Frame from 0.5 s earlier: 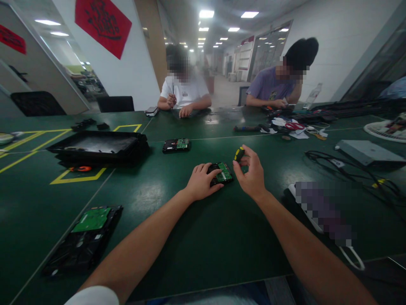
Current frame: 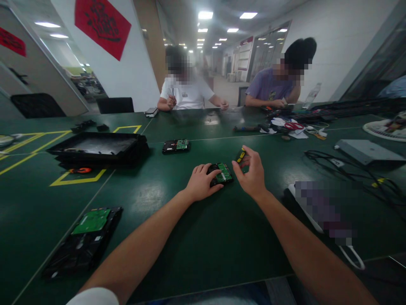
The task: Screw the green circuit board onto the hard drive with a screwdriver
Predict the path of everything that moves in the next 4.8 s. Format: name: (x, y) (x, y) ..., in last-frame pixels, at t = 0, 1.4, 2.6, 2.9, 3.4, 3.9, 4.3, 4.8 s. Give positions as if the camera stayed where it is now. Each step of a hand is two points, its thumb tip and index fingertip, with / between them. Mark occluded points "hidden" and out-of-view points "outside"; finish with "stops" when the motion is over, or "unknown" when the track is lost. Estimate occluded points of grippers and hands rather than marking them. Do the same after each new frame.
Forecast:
right hand: (236, 162)/(243, 145) (246, 152)/(243, 148) (253, 147)/(235, 157) (250, 150)/(240, 158) (251, 148)/(237, 157) (252, 148)/(242, 161) stops

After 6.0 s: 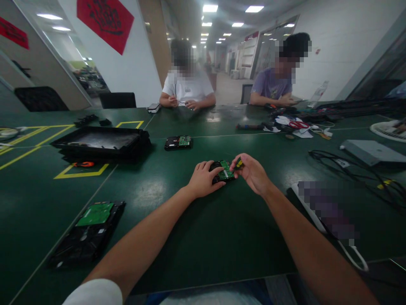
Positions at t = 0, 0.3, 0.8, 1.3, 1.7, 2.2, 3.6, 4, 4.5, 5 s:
right hand: (242, 154)/(236, 162) (248, 150)/(237, 160) (245, 152)/(237, 159) (252, 148)/(234, 157) (247, 152)/(239, 159) (250, 149)/(237, 160) (256, 148)/(238, 159) (248, 152)/(239, 160) (257, 148)/(240, 158) (249, 150)/(239, 160)

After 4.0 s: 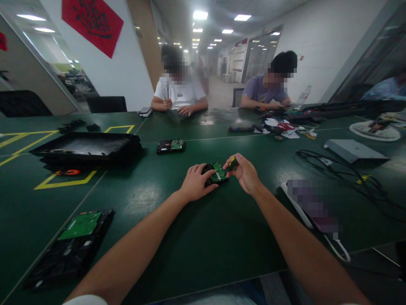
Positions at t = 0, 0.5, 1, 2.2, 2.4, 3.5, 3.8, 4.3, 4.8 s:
right hand: (237, 154)/(230, 161) (246, 149)/(230, 160) (238, 152)/(229, 161) (245, 149)/(227, 159) (241, 151)/(227, 160) (241, 151)/(229, 160) (240, 151)/(228, 162) (244, 149)/(228, 160) (239, 153)/(230, 158)

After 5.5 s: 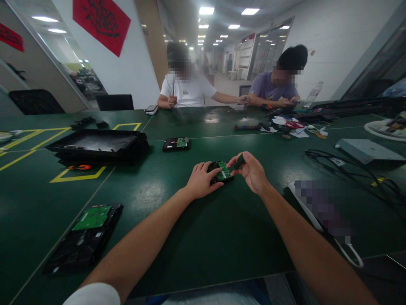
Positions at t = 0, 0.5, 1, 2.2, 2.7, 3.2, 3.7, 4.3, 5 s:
right hand: (244, 152)/(238, 158) (248, 150)/(236, 159) (252, 149)/(236, 156) (248, 150)/(236, 158) (247, 151)/(235, 156) (245, 152)/(233, 155) (251, 148)/(237, 158) (245, 153)/(237, 159) (246, 152)/(235, 158)

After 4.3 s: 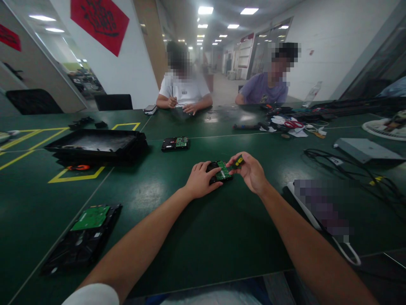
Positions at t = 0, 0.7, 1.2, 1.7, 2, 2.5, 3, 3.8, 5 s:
right hand: (244, 153)/(236, 159) (245, 152)/(234, 158) (249, 149)/(233, 156) (251, 148)/(236, 158) (247, 150)/(233, 155) (252, 147)/(236, 158) (246, 151)/(236, 160) (249, 149)/(236, 159) (244, 152)/(235, 160)

